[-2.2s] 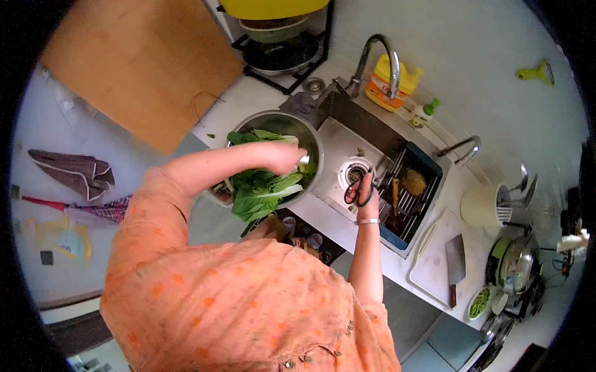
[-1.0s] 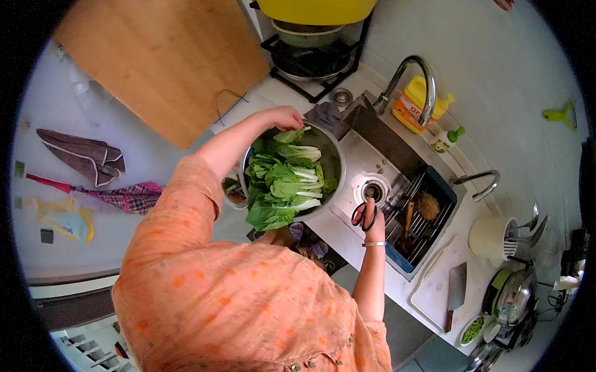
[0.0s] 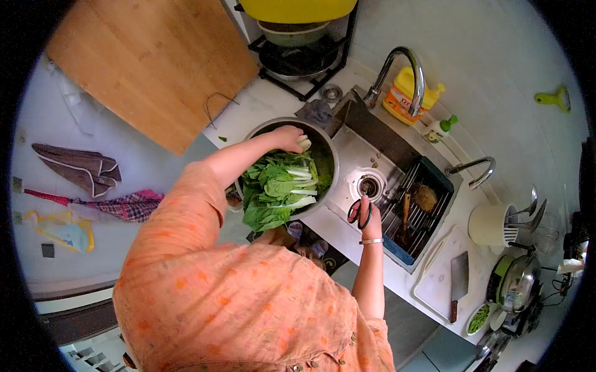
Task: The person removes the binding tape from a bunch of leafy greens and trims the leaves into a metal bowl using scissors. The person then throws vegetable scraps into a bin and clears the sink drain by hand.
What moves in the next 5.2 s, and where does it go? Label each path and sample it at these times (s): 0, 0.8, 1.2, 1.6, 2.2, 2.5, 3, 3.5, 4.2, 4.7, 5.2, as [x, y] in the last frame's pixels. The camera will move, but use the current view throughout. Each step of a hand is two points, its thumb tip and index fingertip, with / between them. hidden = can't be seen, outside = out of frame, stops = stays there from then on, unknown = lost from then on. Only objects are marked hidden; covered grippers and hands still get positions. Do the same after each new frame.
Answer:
black-handled scissors: [360, 209] [359, 206] [352, 188] [355, 195] [365, 204] [360, 197] [379, 207] [364, 206] [340, 168] [346, 180] [346, 188]
left hand: [299, 155]/[295, 143] [297, 131]/[298, 126] [320, 136]/[321, 139] [345, 180]/[334, 180] [355, 187]/[348, 184] [346, 184]/[345, 182] [294, 146]/[294, 134] [301, 147]/[300, 137] [326, 167]/[329, 148] [328, 156]/[326, 148] [335, 171]/[337, 163]
right hand: [363, 194]/[355, 208] [360, 191]/[354, 206] [343, 178]/[341, 183] [347, 179]/[346, 183] [360, 195]/[360, 202] [356, 186]/[364, 196] [380, 190]/[371, 209] [362, 189]/[358, 208] [340, 152]/[330, 158] [341, 164]/[334, 176] [350, 170]/[339, 191]

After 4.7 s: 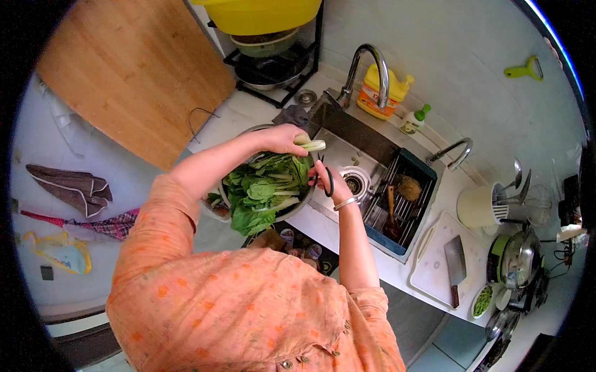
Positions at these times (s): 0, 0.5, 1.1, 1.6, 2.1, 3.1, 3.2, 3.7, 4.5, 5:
black-handled scissors: [324, 176] [324, 184] [331, 188] [354, 187] [339, 200] [309, 207] [310, 207] [313, 201] [321, 199] [319, 198]
bunch of leafy greens: [261, 191] [261, 191] [261, 191] [261, 191] [260, 189] [257, 176] [257, 175] [268, 192] [263, 181] [258, 179]
left hand: [304, 155]/[302, 148] [312, 168]/[314, 161] [313, 179]/[317, 171] [287, 141]/[291, 132] [278, 163]/[275, 136] [250, 158]/[254, 145] [248, 159]/[252, 137] [264, 185]/[268, 163] [280, 192]/[284, 171] [287, 211]/[279, 173]
right hand: [317, 161]/[312, 173] [326, 165]/[319, 188] [332, 172]/[317, 189] [363, 171]/[343, 182] [336, 186]/[330, 195] [297, 203]/[301, 205] [297, 203]/[300, 206] [303, 197]/[305, 202] [309, 196]/[314, 198] [308, 196]/[314, 199]

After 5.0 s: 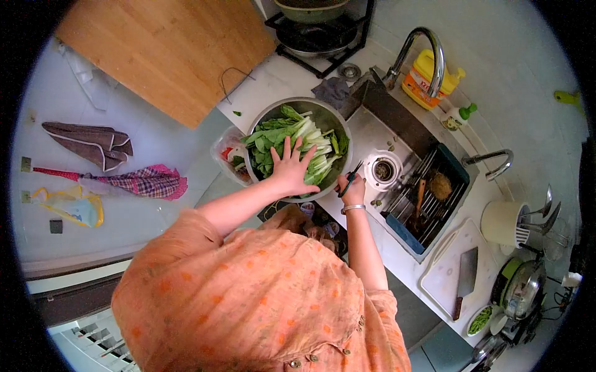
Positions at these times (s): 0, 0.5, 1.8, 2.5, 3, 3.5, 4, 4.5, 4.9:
black-handled scissors: [350, 179] [350, 179] [352, 179] [350, 177] [350, 177] [353, 177] [357, 179] [357, 181] [364, 183]
pale green leaf: hidden hidden hidden hidden hidden [300, 139] [232, 131] [241, 164] hidden
left hand: [315, 188]/[313, 146] [281, 143]/[294, 108] [333, 158]/[331, 147] [321, 173]/[318, 160] [309, 134]/[303, 131] [307, 130]/[300, 129] [220, 116]/[221, 117] [233, 158]/[232, 160] [238, 133]/[240, 133]
right hand: [339, 175]/[345, 179] [338, 176]/[344, 179] [340, 173]/[345, 177] [338, 171]/[343, 178] [338, 173]/[343, 178] [339, 173]/[344, 177] [343, 174]/[348, 177] [344, 175]/[350, 179] [352, 176]/[356, 180]

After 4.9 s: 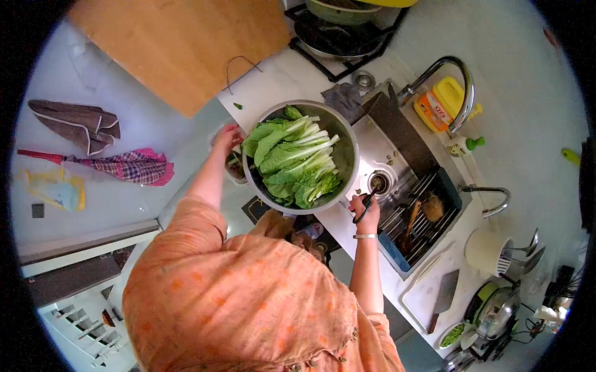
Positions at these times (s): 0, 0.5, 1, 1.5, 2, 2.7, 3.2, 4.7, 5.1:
black-handled scissors: [366, 204] [354, 193] [351, 192] [352, 193] [348, 198] [337, 202] [339, 199] [346, 201] [348, 200]
bunch of leafy greens: [292, 159] [295, 162] [290, 158] [295, 164] [295, 166] [303, 174] [293, 158] [295, 164] [295, 166]
left hand: [236, 128]/[238, 128] [303, 151]/[295, 122] [285, 133]/[286, 123] [310, 170]/[316, 146] [323, 165]/[322, 151] [306, 180]/[309, 164] [298, 158]/[290, 114] [305, 152]/[306, 148] [303, 137]/[303, 137]
right hand: [355, 194]/[358, 199] [342, 188]/[349, 194] [341, 186]/[346, 192] [341, 186]/[346, 193] [338, 188]/[342, 196] [327, 193]/[328, 194] [329, 192]/[331, 197] [333, 195]/[338, 199] [335, 195]/[340, 198]

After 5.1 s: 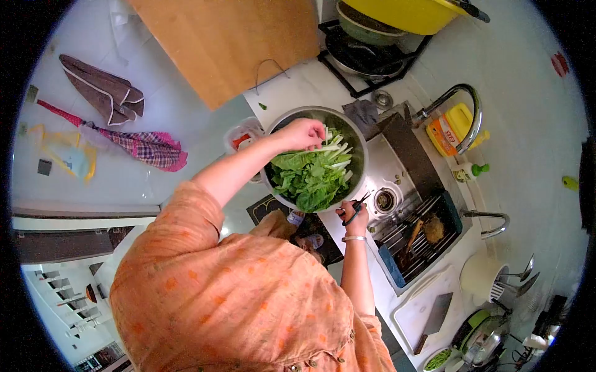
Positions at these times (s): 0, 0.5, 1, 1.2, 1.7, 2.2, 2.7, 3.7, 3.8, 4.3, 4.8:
black-handled scissors: [356, 207] [329, 175] [348, 169] [360, 175] [377, 219] [377, 230] [374, 214] [378, 227] [381, 226] [372, 215] [374, 217]
torn green leaf: hidden hidden hidden hidden [304, 169] [310, 177] [239, 150] hidden hidden hidden hidden
left hand: [322, 141]/[323, 142] [319, 149]/[317, 144] [318, 150]/[320, 144] [313, 161]/[314, 158] [311, 160]/[311, 162] [320, 171]/[312, 170] [235, 144]/[233, 133] [246, 141]/[249, 129] [251, 123]/[252, 114] [342, 129]/[341, 130] [333, 100]/[331, 105]
right hand: [344, 201]/[348, 205] [330, 176]/[334, 164] [340, 162]/[346, 159] [351, 168]/[358, 169] [367, 209]/[373, 214] [367, 218]/[374, 223] [363, 203]/[368, 207] [370, 228]/[386, 226] [376, 231]/[390, 227] [369, 214]/[376, 213] [371, 217]/[377, 215]

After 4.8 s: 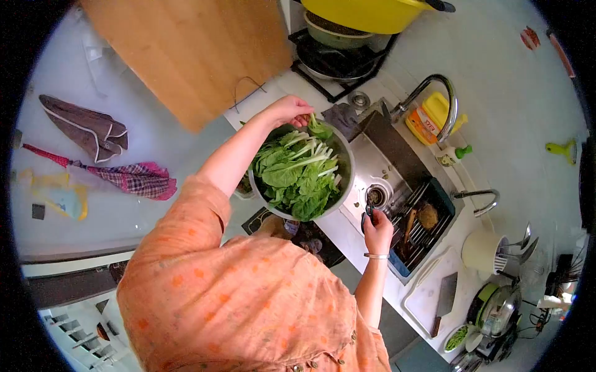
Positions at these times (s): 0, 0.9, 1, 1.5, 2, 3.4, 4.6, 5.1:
black-handled scissors: [368, 215] [358, 200] [363, 208] [374, 239] [385, 250] [394, 242] [396, 253] [394, 253]
large metal bowl: [301, 168] [301, 168] [301, 168] [303, 162] [289, 115] stops
bunch of leafy greens: [294, 172] [294, 172] [294, 172] [297, 166] [284, 118] stops
small green leaf: [319, 128] [238, 165] hidden hidden hidden hidden hidden hidden
vegetable stem scraps: hidden hidden hidden hidden [340, 192] [340, 192] [340, 192] [352, 215]
left hand: [313, 110]/[311, 115] [232, 159]/[229, 155] [239, 170]/[238, 165] [266, 183]/[269, 182] [281, 153]/[285, 158] [360, 147]/[363, 144] [393, 202]/[397, 199] [347, 218]/[350, 217]
right hand: [365, 216]/[371, 213] [350, 199]/[353, 199] [359, 206]/[361, 208] [370, 237]/[369, 238] [384, 247]/[383, 247] [390, 240]/[393, 240] [393, 251]/[396, 252] [389, 253]/[393, 251]

